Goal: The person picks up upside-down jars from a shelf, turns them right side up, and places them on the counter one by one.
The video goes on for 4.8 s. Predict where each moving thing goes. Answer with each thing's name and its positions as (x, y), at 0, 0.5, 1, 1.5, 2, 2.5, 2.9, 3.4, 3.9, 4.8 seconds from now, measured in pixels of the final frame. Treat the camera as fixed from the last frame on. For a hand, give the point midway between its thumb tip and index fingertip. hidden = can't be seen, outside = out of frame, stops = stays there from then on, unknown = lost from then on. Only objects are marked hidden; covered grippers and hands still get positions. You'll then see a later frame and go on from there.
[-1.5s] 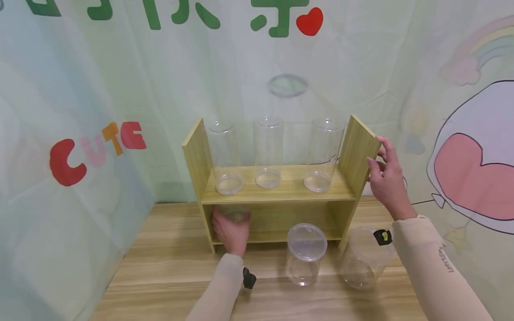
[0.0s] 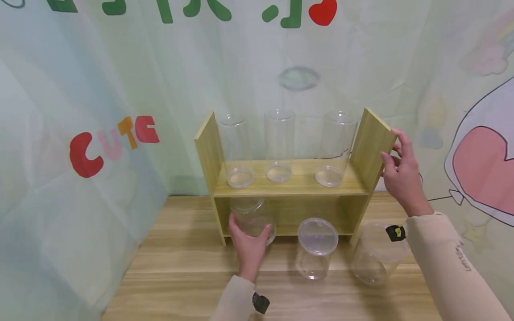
short wide clear plastic jar with lid: (254, 220) (252, 224) (251, 227) (250, 230) (248, 234) (248, 236) (248, 238) (249, 238) stops
left hand: (243, 217) (241, 223) (238, 228) (235, 232) (231, 235) (233, 237) (236, 238) (234, 237) (233, 241) (235, 244)
right hand: (373, 141) (374, 141) (375, 141) (375, 140) (375, 140) (374, 141) (377, 142) (375, 162) (316, 195) (256, 239)

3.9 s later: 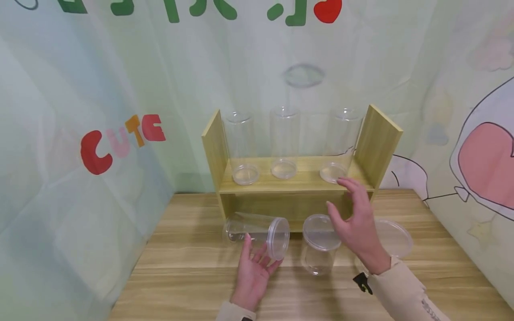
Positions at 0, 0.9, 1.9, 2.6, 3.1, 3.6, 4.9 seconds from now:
short wide clear plastic jar with lid: (257, 235) (258, 235) (260, 237) (258, 234) (260, 234) (263, 237) (268, 255)
left hand: (239, 237) (241, 240) (244, 239) (236, 239) (227, 240) (209, 221) (198, 150)
right hand: (322, 192) (262, 235) (260, 239) (257, 235) (259, 234) (260, 235) (252, 246)

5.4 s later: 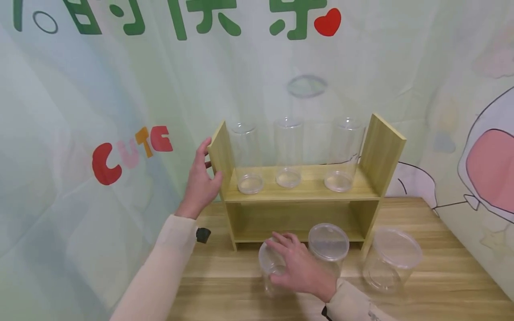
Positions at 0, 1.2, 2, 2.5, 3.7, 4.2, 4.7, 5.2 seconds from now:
tall clear plastic jar with lid: (344, 154) (344, 154) (344, 154) (344, 154) (348, 159) (356, 163) (355, 176) (351, 193)
right hand: (260, 256) (258, 248) (326, 150) (328, 134) (344, 140) (356, 144) (367, 156) (369, 174)

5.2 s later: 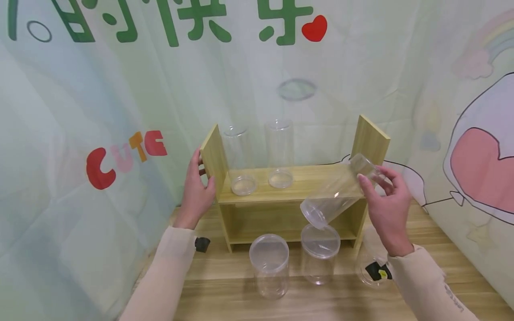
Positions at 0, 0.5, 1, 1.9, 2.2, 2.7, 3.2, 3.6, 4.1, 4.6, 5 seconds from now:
tall clear plastic jar with lid: (340, 191) (340, 201) (338, 210) (338, 221) (338, 224) (336, 222) (331, 219) (328, 226) (335, 243) (338, 259) (345, 274)
left hand: (198, 161) (203, 175) (214, 191) (296, 236) (305, 239) (303, 234) (293, 227) (288, 228) (298, 237) (319, 248) (334, 256)
right hand: (355, 172) (359, 182) (359, 190) (358, 201) (358, 204) (355, 205) (378, 190) (380, 157) (374, 141) stops

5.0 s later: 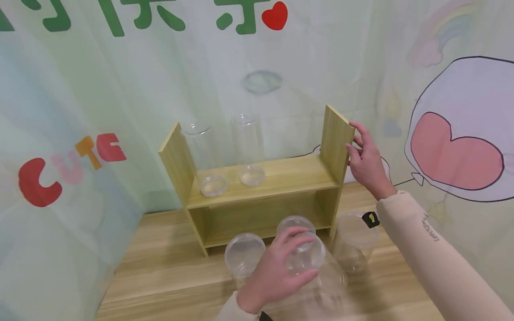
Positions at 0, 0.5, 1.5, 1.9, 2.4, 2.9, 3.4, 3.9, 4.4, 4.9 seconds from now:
tall clear plastic jar with lid: (317, 269) (334, 274) stops
left hand: (306, 253) (330, 258) (338, 265) (316, 231) (256, 153) (249, 123) (247, 130) (247, 131) (245, 134) (241, 136)

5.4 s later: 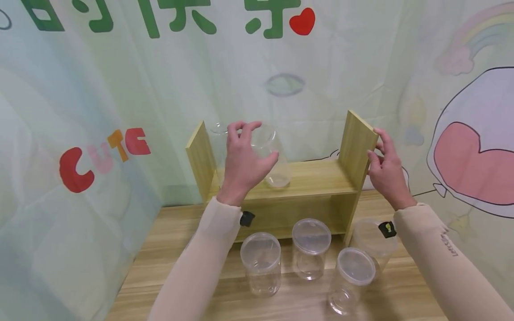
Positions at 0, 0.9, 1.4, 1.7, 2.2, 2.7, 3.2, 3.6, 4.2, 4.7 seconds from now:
tall clear plastic jar with lid: (270, 156) (262, 170) (262, 182) (262, 189) (262, 204) (263, 212) (263, 213) (262, 216) (266, 220) (274, 225)
left hand: (260, 139) (242, 156) (236, 167) (233, 174) (226, 191) (223, 201) (218, 205) (216, 209) (220, 217) (214, 218)
right hand: (359, 140) (358, 140) (357, 153) (354, 164) (331, 185) (297, 208) (288, 210) (289, 209) (291, 213) (297, 212)

